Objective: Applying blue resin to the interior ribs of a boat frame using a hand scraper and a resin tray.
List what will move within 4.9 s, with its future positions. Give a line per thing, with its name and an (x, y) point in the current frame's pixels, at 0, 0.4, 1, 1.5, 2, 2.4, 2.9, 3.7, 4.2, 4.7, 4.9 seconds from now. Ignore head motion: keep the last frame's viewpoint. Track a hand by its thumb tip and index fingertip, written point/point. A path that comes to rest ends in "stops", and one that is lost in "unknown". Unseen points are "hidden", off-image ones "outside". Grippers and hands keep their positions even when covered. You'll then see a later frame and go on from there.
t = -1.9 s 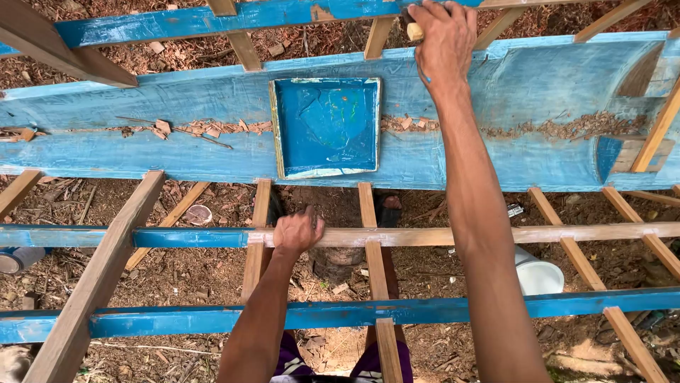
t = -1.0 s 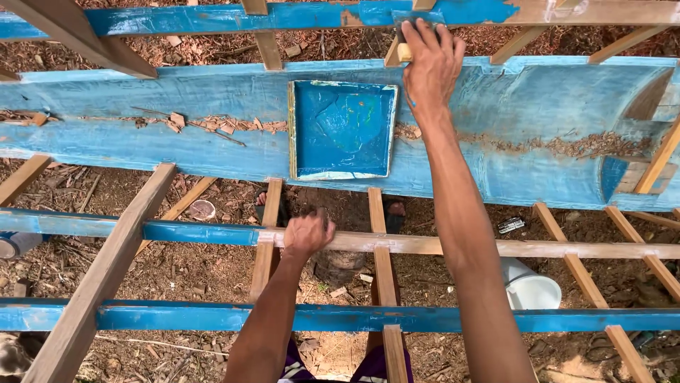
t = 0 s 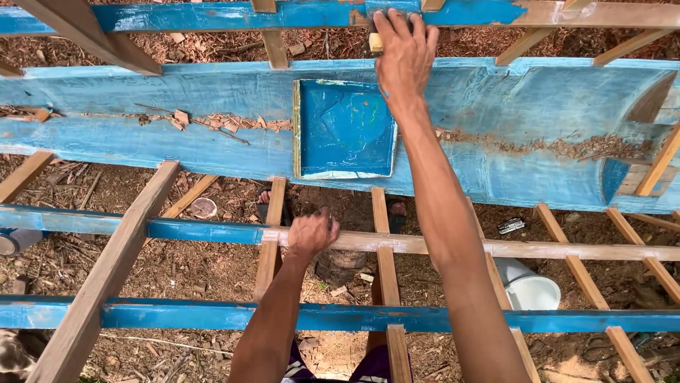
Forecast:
hand scraper with wooden handle: (388, 28) (389, 42) (351, 124) (354, 125) (381, 134) (395, 117) (545, 64) (527, 51) (513, 38) (419, 70) (372, 40)
right hand: (384, 50)/(380, 10) (386, 67)/(378, 30) (351, 144)/(340, 118) (364, 141)/(353, 129) (376, 146)/(371, 130) (391, 128)/(400, 111) (537, 70)/(549, 50) (519, 63)/(529, 32) (501, 55)/(521, 19) (421, 86)/(412, 50) (373, 70)/(364, 23)

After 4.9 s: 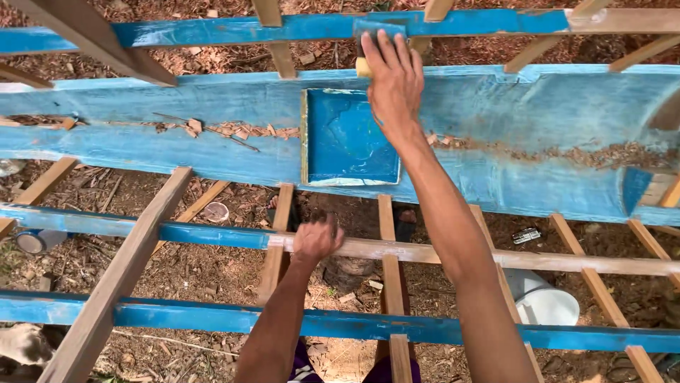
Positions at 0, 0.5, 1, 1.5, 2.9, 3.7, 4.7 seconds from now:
hand scraper with wooden handle: (377, 50) (361, 60) (376, 38) (357, 44) (370, 73) (353, 58) hidden
right hand: (378, 79)/(368, 33) (365, 88)/(349, 48) (373, 65)/(374, 22) (351, 73)/(351, 28) (377, 92)/(360, 55) (358, 88)/(340, 51) unknown

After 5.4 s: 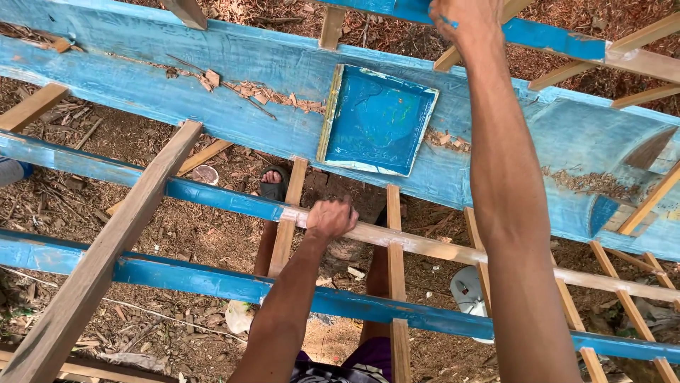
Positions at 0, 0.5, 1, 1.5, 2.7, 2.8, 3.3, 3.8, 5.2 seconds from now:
hand scraper with wooden handle: hidden (423, 42) (423, 27) (426, 30) (451, 41) (455, 36) (425, 84) (408, 40) (372, 23)

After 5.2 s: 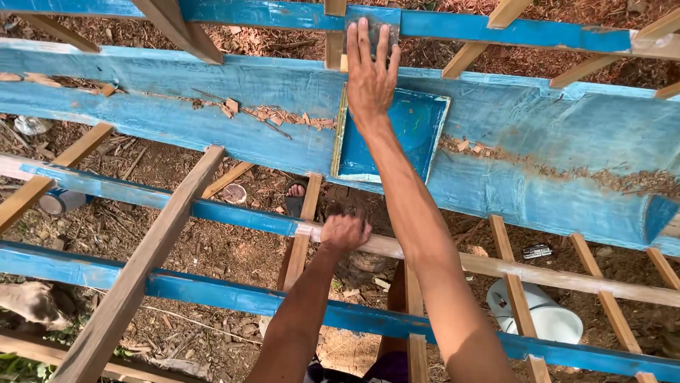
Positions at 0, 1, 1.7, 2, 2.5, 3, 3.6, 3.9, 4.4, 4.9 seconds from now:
hand scraper with wooden handle: (370, 40) (409, 44) (386, 53) (411, 62) (435, 68) (448, 71) (474, 92) (525, 49) (537, 63) (543, 75)
right hand: (368, 56)/(353, 24) (405, 59)/(398, 27) (389, 78)/(373, 39) (406, 79)/(402, 43) (429, 85)/(429, 47) (438, 90)/(440, 56) (476, 104)/(471, 74) (512, 68)/(522, 32) (520, 86)/(536, 43) (530, 90)/(544, 59)

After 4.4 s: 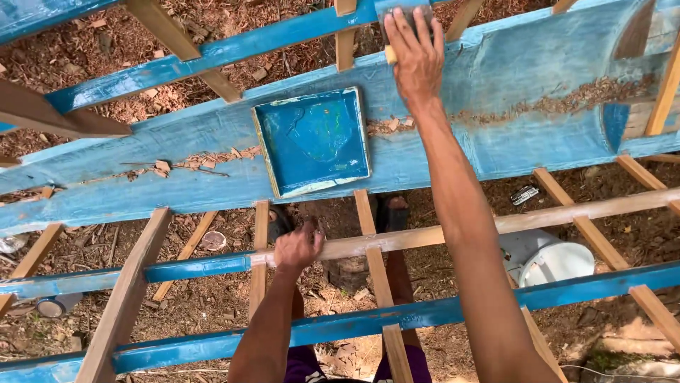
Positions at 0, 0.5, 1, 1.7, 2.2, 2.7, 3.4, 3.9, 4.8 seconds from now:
hand scraper with wooden handle: (403, 31) (418, 39) (435, 34) (382, 125) (327, 136) (361, 115) (351, 117) (358, 139) (533, 22)
right hand: (402, 57)/(388, 14) (415, 56)/(408, 25) (436, 50)/(424, 20) (386, 142)/(364, 125) (333, 152)/(315, 134) (358, 125)/(366, 116) (349, 126)/(350, 117) (354, 148)/(353, 133) (509, 14)/(523, 15)

